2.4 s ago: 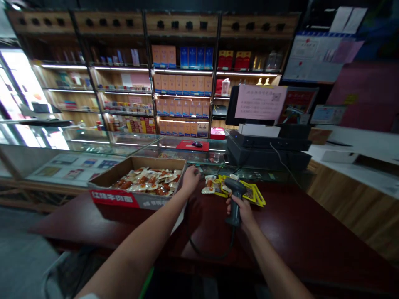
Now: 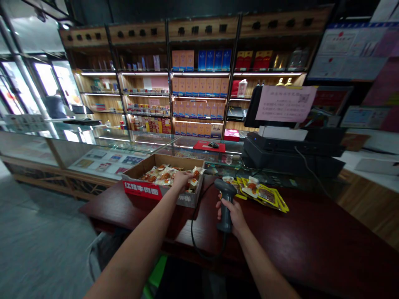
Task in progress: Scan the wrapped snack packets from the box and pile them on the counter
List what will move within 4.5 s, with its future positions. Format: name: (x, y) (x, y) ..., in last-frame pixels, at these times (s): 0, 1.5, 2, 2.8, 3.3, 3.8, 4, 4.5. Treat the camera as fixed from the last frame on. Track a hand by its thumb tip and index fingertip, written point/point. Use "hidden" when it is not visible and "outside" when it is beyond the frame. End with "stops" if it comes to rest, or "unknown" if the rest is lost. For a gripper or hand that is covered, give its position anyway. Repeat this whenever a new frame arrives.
dark gray barcode scanner: (226, 202) (250, 202) (273, 206) (231, 203) (223, 204) (215, 205) (213, 205) (218, 206)
white and orange snack packet: (195, 176) (217, 168) (236, 182) (231, 183) stops
left hand: (194, 176)/(191, 175) (211, 173)/(209, 168) (236, 185)/(237, 182) (190, 174)/(187, 175) unknown
right hand: (221, 198)/(220, 196) (245, 196)/(244, 197) (267, 199)/(267, 201) (225, 197)/(226, 197) (218, 199)/(219, 198) (208, 203)/(208, 200) (205, 204)/(206, 202) (212, 203)/(212, 200)

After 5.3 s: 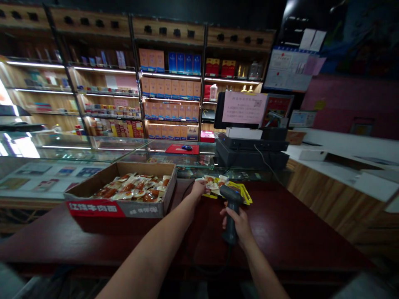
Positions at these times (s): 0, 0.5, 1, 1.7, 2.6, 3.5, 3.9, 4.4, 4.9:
dark gray barcode scanner: (232, 212) (216, 211) (194, 213) (191, 214) (186, 207) (234, 209) (232, 211) (200, 209) (188, 211)
white and orange snack packet: hidden hidden hidden (150, 177) (158, 184) (210, 179) (213, 183) hidden hidden
left hand: (209, 185)/(210, 183) (175, 175)/(176, 174) (141, 190)/(140, 188) (145, 181)/(145, 181) (152, 186)/(150, 187) (211, 178)/(210, 177) (201, 177)/(202, 173) (136, 180)/(134, 178) (135, 179)/(129, 176)
right hand: (226, 207)/(226, 204) (209, 205)/(210, 203) (187, 208)/(189, 205) (184, 210)/(186, 207) (178, 205)/(181, 202) (228, 204)/(228, 202) (227, 205)/(227, 203) (193, 204)/(195, 202) (181, 207)/(183, 204)

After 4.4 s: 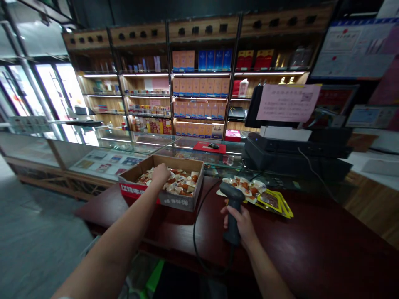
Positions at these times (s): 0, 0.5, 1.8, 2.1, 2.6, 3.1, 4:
dark gray barcode scanner: (234, 211) (221, 210) (217, 205) (238, 205) (281, 214) (269, 211) (223, 206)
white and orange snack packet: hidden (167, 164) (191, 178) (191, 161) (246, 180) hidden hidden
left hand: (170, 172)/(167, 170) (169, 171)/(164, 168) (186, 185)/(188, 183) (195, 170)/(193, 165) (246, 185)/(245, 182) (229, 179)/(227, 176) (196, 185)/(194, 181)
right hand: (227, 205)/(227, 202) (214, 205)/(215, 202) (210, 200)/(212, 199) (232, 199)/(230, 201) (274, 207)/(270, 210) (262, 205)/(257, 210) (219, 203)/(217, 199)

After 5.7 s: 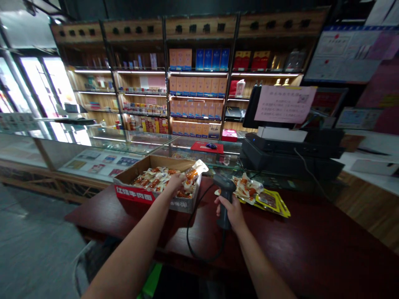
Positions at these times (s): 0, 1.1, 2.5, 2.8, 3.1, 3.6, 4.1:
dark gray barcode scanner: (226, 199) (276, 216) (227, 208) (226, 208) (228, 207) (214, 218) (212, 214)
white and orange snack packet: hidden hidden hidden hidden (188, 179) (192, 186) (198, 181)
right hand: (219, 196)/(219, 198) (269, 209)/(264, 214) (223, 205)/(221, 201) (222, 206)/(220, 201) (223, 206)/(221, 201) (206, 216)/(206, 216) (204, 214)/(205, 211)

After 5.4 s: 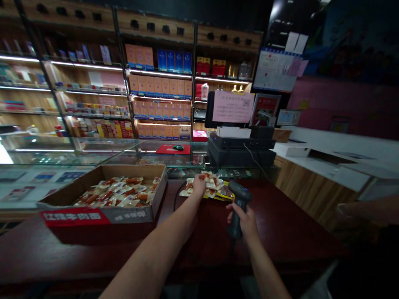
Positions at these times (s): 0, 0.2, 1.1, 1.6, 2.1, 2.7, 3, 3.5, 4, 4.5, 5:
dark gray barcode scanner: (238, 207) (235, 208) (180, 223) (180, 222) (176, 202) (176, 204) (183, 206) (221, 204) (247, 208) (231, 208) (189, 213)
white and orange snack packet: hidden hidden hidden (144, 178) (149, 184) (149, 185) (149, 178) (194, 175) (218, 181) hidden hidden
left hand: (205, 181)/(206, 175) (203, 183)/(205, 178) (142, 205)/(142, 200) (142, 180)/(139, 182) (148, 193)/(150, 187) (148, 193)/(150, 190) (149, 183)/(151, 181) (197, 184)/(197, 180) (223, 188)/(223, 183) (191, 177)/(194, 173) (158, 183)/(155, 185)
right hand: (232, 202)/(231, 204) (229, 203)/(229, 204) (173, 219)/(176, 216) (172, 219)/(176, 214) (167, 201)/(172, 197) (167, 202)/(171, 201) (175, 203)/(177, 204) (215, 199)/(214, 203) (240, 202)/(237, 206) (223, 203)/(224, 202) (184, 210)/(185, 206)

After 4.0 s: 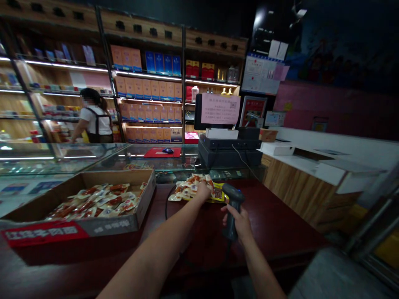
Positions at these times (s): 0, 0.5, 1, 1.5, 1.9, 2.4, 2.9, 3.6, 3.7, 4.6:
dark gray barcode scanner: (233, 209) (217, 211) (175, 220) (180, 219) (182, 218) (178, 221) (183, 213) (184, 213) (186, 213) (186, 217)
white and orange snack packet: hidden hidden hidden (134, 181) (164, 187) (159, 194) (161, 197) (163, 201) (160, 198) (162, 198)
left hand: (212, 190)/(212, 186) (179, 181)/(181, 176) (144, 189)/(141, 192) (130, 175)/(130, 177) (155, 198)/(155, 190) (155, 209)/(154, 205) unknown
right hand: (227, 203)/(225, 208) (210, 206)/(212, 205) (169, 216)/(171, 212) (174, 217)/(176, 211) (177, 216)/(178, 211) (173, 218)/(173, 213) (176, 210)/(178, 208) (177, 210)/(180, 208) (179, 210)/(182, 207) (178, 212)/(182, 211)

